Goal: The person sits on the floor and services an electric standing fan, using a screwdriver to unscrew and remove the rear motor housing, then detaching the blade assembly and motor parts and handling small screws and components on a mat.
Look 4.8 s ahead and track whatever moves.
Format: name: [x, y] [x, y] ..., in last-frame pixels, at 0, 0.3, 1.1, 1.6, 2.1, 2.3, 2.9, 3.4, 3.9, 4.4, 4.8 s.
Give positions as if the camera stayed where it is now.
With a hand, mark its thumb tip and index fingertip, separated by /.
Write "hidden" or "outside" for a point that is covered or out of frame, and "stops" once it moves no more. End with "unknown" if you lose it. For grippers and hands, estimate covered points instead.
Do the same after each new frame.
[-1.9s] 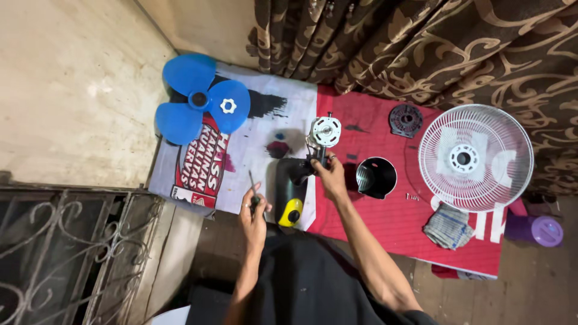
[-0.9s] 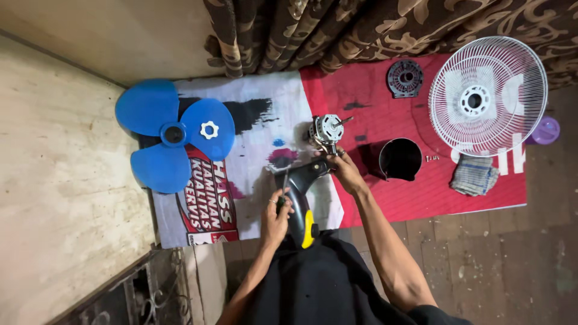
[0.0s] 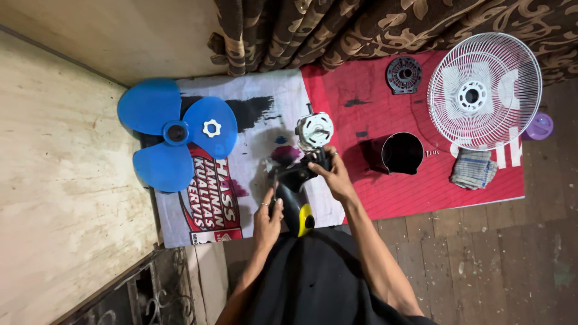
green-handled screwdriver: [273, 199] [269, 184] [236, 172] [239, 154] [243, 154] [243, 157] [240, 155] [239, 156] [241, 149] stops
fan motor on black and yellow neck: [303, 169] [296, 165] [282, 172] [283, 174] [282, 174] [282, 175] [279, 176] stops
left hand: [281, 202]/[274, 188] [275, 193]/[268, 175] [232, 173]/[217, 157] [229, 150]/[220, 135] [232, 148]/[224, 136] [232, 152]/[223, 139] [233, 151]/[223, 136] [231, 149]/[224, 136] [237, 144]/[235, 140] [244, 132]/[230, 137] [239, 150]/[231, 137]
right hand: [308, 162]/[315, 149] [301, 156]/[307, 145] [285, 171]/[289, 167] [288, 172]/[294, 165] [292, 155]/[296, 126] [290, 159]/[296, 126] [282, 174]/[288, 139] [283, 176]/[292, 139] [279, 175]/[290, 137] stops

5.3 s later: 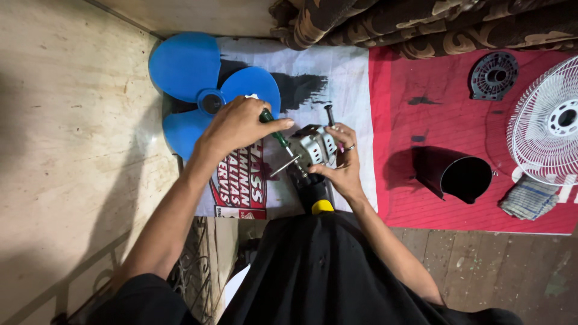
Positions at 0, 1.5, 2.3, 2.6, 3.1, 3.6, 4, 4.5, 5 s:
green-handled screwdriver: [281, 140] [277, 131] [280, 129] [279, 126] [280, 127] [284, 126] [282, 124] [263, 143] [272, 163]
left hand: [294, 125]/[269, 115] [270, 102]/[270, 90] [262, 102]/[263, 93] [273, 102]/[262, 91] [275, 112]/[262, 89] [276, 118]/[267, 92] [281, 112]/[261, 90] [267, 128]/[266, 123] [284, 162]/[263, 149]
right hand: [308, 171]/[328, 131] [310, 157]/[326, 122] [311, 152]/[328, 118] [313, 150]/[330, 116] [313, 152]/[330, 117] [311, 154]/[328, 120] [312, 155]/[330, 120] [312, 155]/[330, 119] [318, 148]/[329, 113]

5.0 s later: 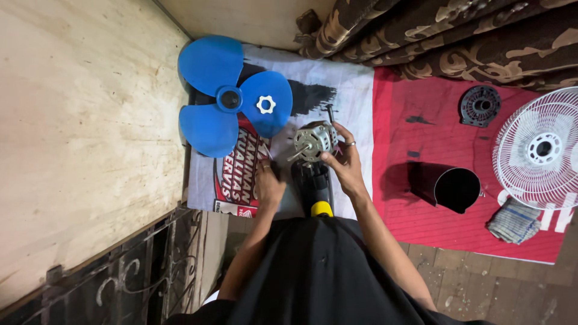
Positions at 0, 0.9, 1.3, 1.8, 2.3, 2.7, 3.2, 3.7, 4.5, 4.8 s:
green-handled screwdriver: [275, 169] [264, 147] [269, 167] [285, 165] [287, 162] [289, 166] [267, 154] [286, 167] [320, 162] [321, 164]
fan motor on black and yellow neck: [312, 166] [320, 166] [328, 173] [324, 179] [324, 179] [324, 178] [325, 175] [353, 173] [370, 167] [370, 166]
left hand: [287, 168]/[267, 155] [262, 159]/[263, 145] [274, 172]/[267, 161] [280, 168]/[284, 158] [278, 169]/[291, 158] [279, 175]/[298, 164] [275, 159]/[269, 151] [295, 165]/[293, 164] [347, 171]/[318, 162] [344, 171]/[319, 164]
right hand: [321, 155]/[334, 125] [318, 168]/[330, 158] [330, 171]/[335, 152] [323, 174]/[325, 157] [322, 176]/[325, 167] [321, 175]/[328, 166] [323, 169]/[331, 156] [365, 147]/[366, 140] [384, 148]/[379, 142] [380, 154]/[385, 148]

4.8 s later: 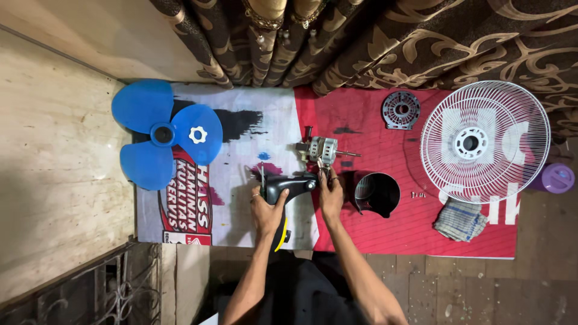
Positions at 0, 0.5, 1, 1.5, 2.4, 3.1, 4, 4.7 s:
green-handled screwdriver: [263, 183] [263, 178] [290, 207] [335, 190] [324, 181] stops
fan motor on black and yellow neck: [302, 181] [300, 172] [300, 174] [300, 174] [300, 174] [300, 166] [301, 164] [290, 156]
black cup-shaped motor housing: [377, 193] [377, 193] [377, 193] [377, 193] [377, 193] [377, 185] [373, 179] [373, 179]
left hand: [289, 188]/[265, 183] [281, 173]/[264, 170] [300, 203]/[299, 196] [303, 206]/[305, 197] [302, 205]/[299, 196] [285, 209]/[272, 181] [286, 218]/[278, 187] [260, 217]/[259, 210]
right hand: [321, 166]/[330, 160] [319, 166]/[337, 150] [297, 209]/[297, 197] [327, 189]/[339, 183] [343, 215]/[342, 199] [351, 182]/[407, 177] [346, 185]/[384, 177] [285, 184]/[278, 178]

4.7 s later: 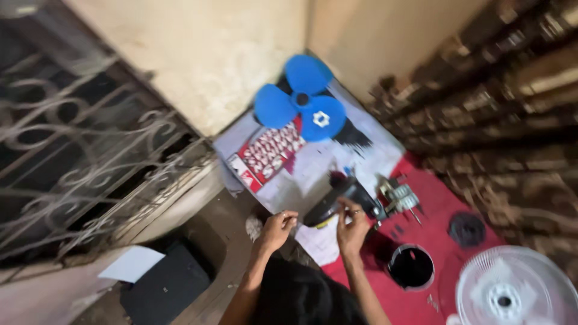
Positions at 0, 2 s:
left hand: [298, 215]/[299, 209] [94, 187]/[60, 173]

